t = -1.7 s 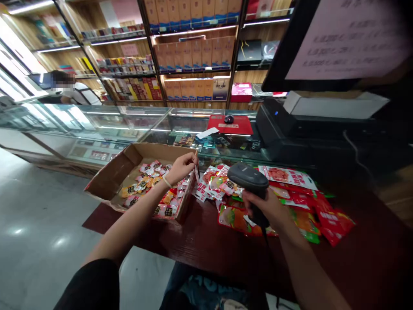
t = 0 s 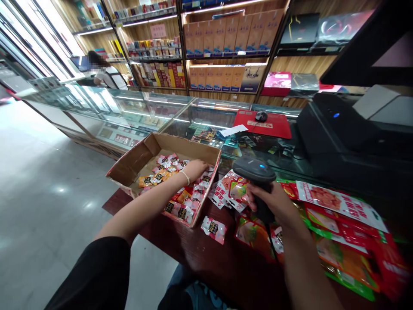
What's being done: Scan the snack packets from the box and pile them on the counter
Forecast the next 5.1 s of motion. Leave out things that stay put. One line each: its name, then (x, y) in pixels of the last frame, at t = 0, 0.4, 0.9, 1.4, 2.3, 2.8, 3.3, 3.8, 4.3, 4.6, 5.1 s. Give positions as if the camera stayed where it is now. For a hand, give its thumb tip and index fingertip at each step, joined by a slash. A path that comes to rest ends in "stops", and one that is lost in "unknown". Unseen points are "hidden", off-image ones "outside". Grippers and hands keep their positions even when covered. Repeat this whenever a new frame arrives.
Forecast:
black handheld barcode scanner: (257, 177) (255, 175) (246, 177) (251, 177) (279, 169) (226, 162) (228, 160) (245, 168) (275, 200) (306, 214) (254, 188)
small pink snack packet: (208, 170) (200, 156) (208, 151) (210, 154) hidden hidden hidden hidden hidden hidden hidden
small yellow snack packet: hidden hidden hidden hidden hidden hidden (189, 167) (205, 155) (225, 188) (258, 211) (253, 250)
left hand: (204, 171)/(207, 172) (196, 151)/(200, 152) (199, 151)/(202, 146) (205, 156)/(205, 149) (209, 155)/(212, 152) (187, 174)/(186, 167) (186, 168)/(185, 168) (196, 149)/(194, 148) (215, 170)/(214, 162) (243, 192)/(243, 172) (197, 163)/(200, 160)
right hand: (246, 185)/(247, 187) (242, 183)/(247, 188) (237, 185)/(241, 185) (244, 185)/(247, 183) (265, 177)/(268, 176) (221, 174)/(225, 167) (224, 171)/(225, 166) (238, 178)/(241, 177) (265, 212)/(271, 215) (291, 223)/(295, 228) (244, 199)/(250, 201)

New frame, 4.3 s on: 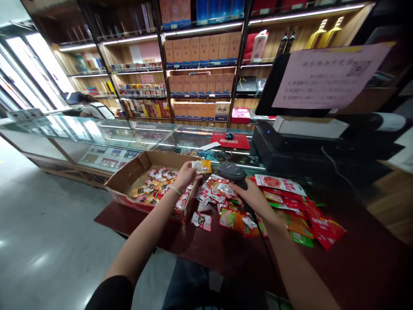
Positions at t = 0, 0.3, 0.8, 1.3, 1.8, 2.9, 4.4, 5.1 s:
black handheld barcode scanner: (234, 176) (249, 180) (223, 172) (178, 161) (177, 161) (246, 174) (245, 184) (191, 161)
small yellow snack packet: (203, 167) (225, 185) (224, 206) stops
small pink snack packet: hidden hidden hidden hidden (157, 172) (210, 160) (224, 176) hidden
left hand: (198, 168)/(197, 163) (219, 183)/(218, 171) (185, 167)/(187, 165) (158, 170)/(157, 166) (158, 173)/(158, 171) (210, 148)/(217, 155) (220, 161)/(224, 169) (166, 166)/(167, 164)
right hand: (229, 183)/(234, 187) (242, 186)/(248, 192) (217, 179)/(222, 182) (175, 168)/(179, 167) (174, 168)/(178, 169) (239, 178)/(244, 185) (240, 191)/(243, 192) (188, 168)/(191, 168)

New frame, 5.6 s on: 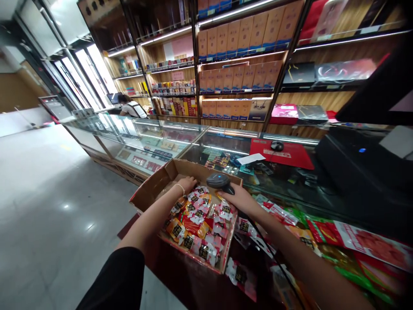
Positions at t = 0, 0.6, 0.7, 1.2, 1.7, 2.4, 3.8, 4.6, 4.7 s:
black handheld barcode scanner: (221, 183) (231, 188) (242, 193) (320, 242) (345, 257) (308, 235) (226, 192) (328, 259) (335, 263)
small pink snack packet: (197, 187) (202, 174) (211, 177) (255, 185) (261, 204) hidden hidden hidden hidden
small yellow snack packet: hidden hidden hidden hidden hidden hidden (182, 188) (246, 203) (249, 204)
left hand: (197, 192)/(198, 187) (206, 172)/(205, 175) (214, 172)/(213, 175) (256, 185)/(252, 182) (261, 205)/(259, 203) (214, 198)/(219, 195) (185, 198)/(180, 197) (260, 220)/(251, 214) (263, 222)/(254, 215)
right hand: (218, 193)/(222, 193) (229, 199)/(229, 192) (241, 206)/(240, 197) (315, 258)/(309, 242) (335, 269)/(334, 266) (298, 248)/(310, 261) (222, 202)/(226, 201) (327, 278)/(316, 253) (335, 282)/(322, 253)

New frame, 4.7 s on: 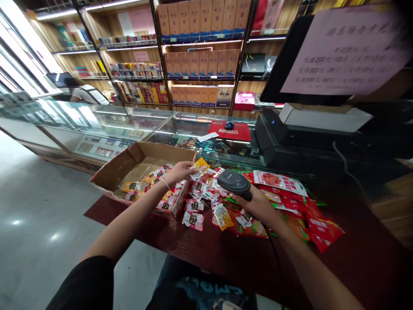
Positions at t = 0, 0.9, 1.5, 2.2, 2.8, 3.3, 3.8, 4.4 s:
black handheld barcode scanner: (236, 185) (237, 181) (202, 170) (199, 172) (206, 174) (208, 179) (197, 174) (246, 176)
small yellow snack packet: (200, 168) (199, 197) stops
small pink snack packet: hidden hidden hidden (171, 190) (162, 155) (168, 160) (172, 163) (218, 183)
left hand: (201, 172)/(198, 171) (183, 166)/(184, 164) (157, 175)/(159, 173) (167, 197)/(167, 196) (162, 150)/(163, 154) (166, 148)/(180, 152) (166, 151)/(184, 158) (211, 175)/(211, 165)
right hand: (233, 194)/(232, 183) (232, 191)/(234, 190) (198, 178)/(203, 180) (194, 179)/(197, 179) (202, 183)/(207, 184) (203, 188)/(205, 186) (194, 184)/(194, 177) (241, 184)/(246, 186)

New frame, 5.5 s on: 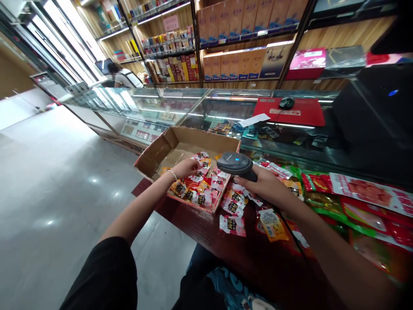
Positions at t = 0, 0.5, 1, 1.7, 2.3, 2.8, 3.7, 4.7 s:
black handheld barcode scanner: (237, 167) (241, 170) (252, 176) (274, 180) (287, 172) (329, 179) (206, 152) (188, 150)
small pink snack packet: hidden (202, 172) (201, 162) (216, 146) (227, 151) (270, 187) hidden hidden
left hand: (198, 173)/(200, 171) (197, 181)/(205, 174) (198, 164)/(196, 166) (209, 140)/(207, 142) (228, 151)/(222, 149) (260, 200)/(267, 187) (167, 158)/(169, 155) (170, 178)/(169, 173)
right hand: (236, 179)/(235, 171) (237, 182)/(237, 177) (247, 191)/(253, 186) (267, 192)/(271, 175) (280, 184)/(283, 181) (314, 190)/(323, 191) (201, 163)/(205, 158) (184, 158)/(189, 157)

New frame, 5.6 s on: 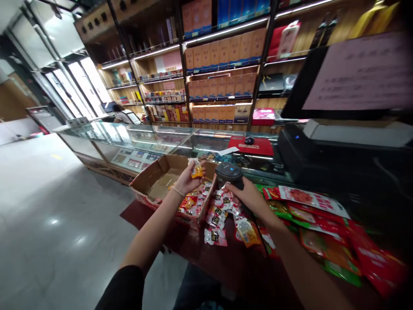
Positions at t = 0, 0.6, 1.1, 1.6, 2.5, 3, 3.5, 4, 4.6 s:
black handheld barcode scanner: (231, 177) (291, 233) (286, 246) (280, 216) (205, 181) (212, 177) (236, 172) (285, 195) (270, 209)
small yellow snack packet: (196, 169) (241, 198) (232, 197) (235, 202) hidden hidden hidden hidden hidden
small pink snack packet: hidden hidden hidden hidden hidden (187, 184) (197, 161) (243, 176) (240, 188)
left hand: (193, 160)/(207, 162) (240, 199)/(242, 198) (235, 201)/(236, 195) (239, 209)/(240, 198) (180, 181)/(179, 178) (188, 190)/(185, 187) (195, 157)/(198, 160) (242, 183)/(237, 179) (236, 193)/(233, 187)
right hand: (226, 184)/(229, 183) (280, 243)/(280, 231) (278, 253)/(278, 246) (270, 222)/(276, 226) (202, 187)/(204, 181) (207, 184)/(211, 179) (229, 179)/(233, 174) (276, 203)/(281, 200) (265, 216)/(266, 212)

